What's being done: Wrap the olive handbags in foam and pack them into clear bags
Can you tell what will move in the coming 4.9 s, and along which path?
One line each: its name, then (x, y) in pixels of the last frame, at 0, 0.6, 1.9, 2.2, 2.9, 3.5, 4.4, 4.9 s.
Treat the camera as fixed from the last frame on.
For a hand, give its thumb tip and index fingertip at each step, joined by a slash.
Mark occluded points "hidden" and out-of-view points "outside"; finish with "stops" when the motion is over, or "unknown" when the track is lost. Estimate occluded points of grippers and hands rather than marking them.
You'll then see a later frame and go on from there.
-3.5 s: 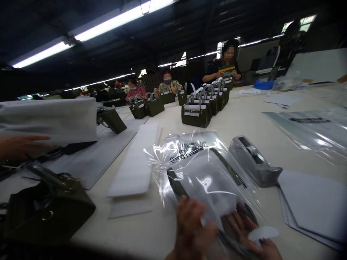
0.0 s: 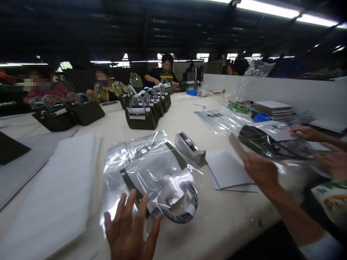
foam-wrapped olive handbag: (157, 179) (157, 179) (157, 179) (157, 179) (157, 179) (157, 179) (163, 177) (165, 169)
clear plastic bag: (147, 181) (147, 171) (146, 178) (148, 180) (147, 185) (147, 185) (150, 181) (156, 171)
white cardboard sheet: (240, 149) (183, 226) (163, 159) stops
white cardboard sheet with brown back: (229, 168) (229, 168) (229, 168) (230, 166) (225, 181) (229, 191) (214, 222) (202, 246)
left hand: (153, 214)/(147, 198) (135, 201)/(138, 188) (154, 208)/(151, 193) (153, 212)/(148, 195) (225, 180)/(224, 176) (221, 189)/(234, 185) (181, 212)/(183, 208) (179, 191)/(172, 196)
right hand: (248, 159)/(248, 158) (231, 248)/(213, 232) (215, 169)/(224, 160) (212, 168)/(219, 163) (242, 198)/(234, 187) (238, 194)/(229, 190) unknown

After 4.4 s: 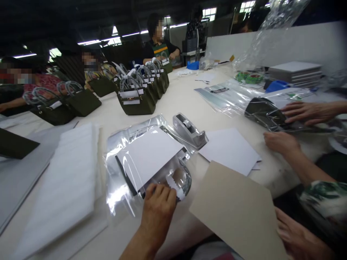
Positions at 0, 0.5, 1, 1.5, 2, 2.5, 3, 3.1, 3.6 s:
foam-wrapped olive handbag: (154, 163) (155, 156) (155, 158) (155, 155) (155, 157) (149, 159) (149, 162) (149, 161) (127, 141)
clear plastic bag: (145, 166) (149, 157) (146, 156) (146, 153) (146, 155) (143, 159) (144, 162) (144, 161) (141, 165)
white cardboard sheet with brown back: (208, 203) (195, 225) (190, 200) (180, 207) (169, 181) hidden hidden hidden hidden
left hand: (174, 195)/(176, 191) (169, 177)/(162, 182) (170, 179)/(165, 183) (169, 179)/(164, 183) (169, 181)/(164, 185) (165, 193)/(166, 190) (158, 170)/(166, 161) (157, 171)/(164, 164) (75, 98)/(80, 105)

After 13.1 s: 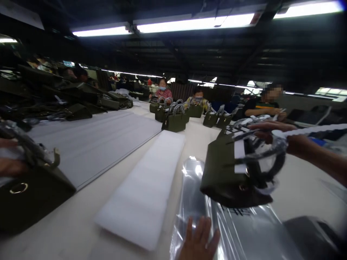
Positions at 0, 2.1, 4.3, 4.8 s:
white foam strip: hidden outside (259, 177) (268, 188)
left hand: (218, 251)/(220, 234) outside unknown

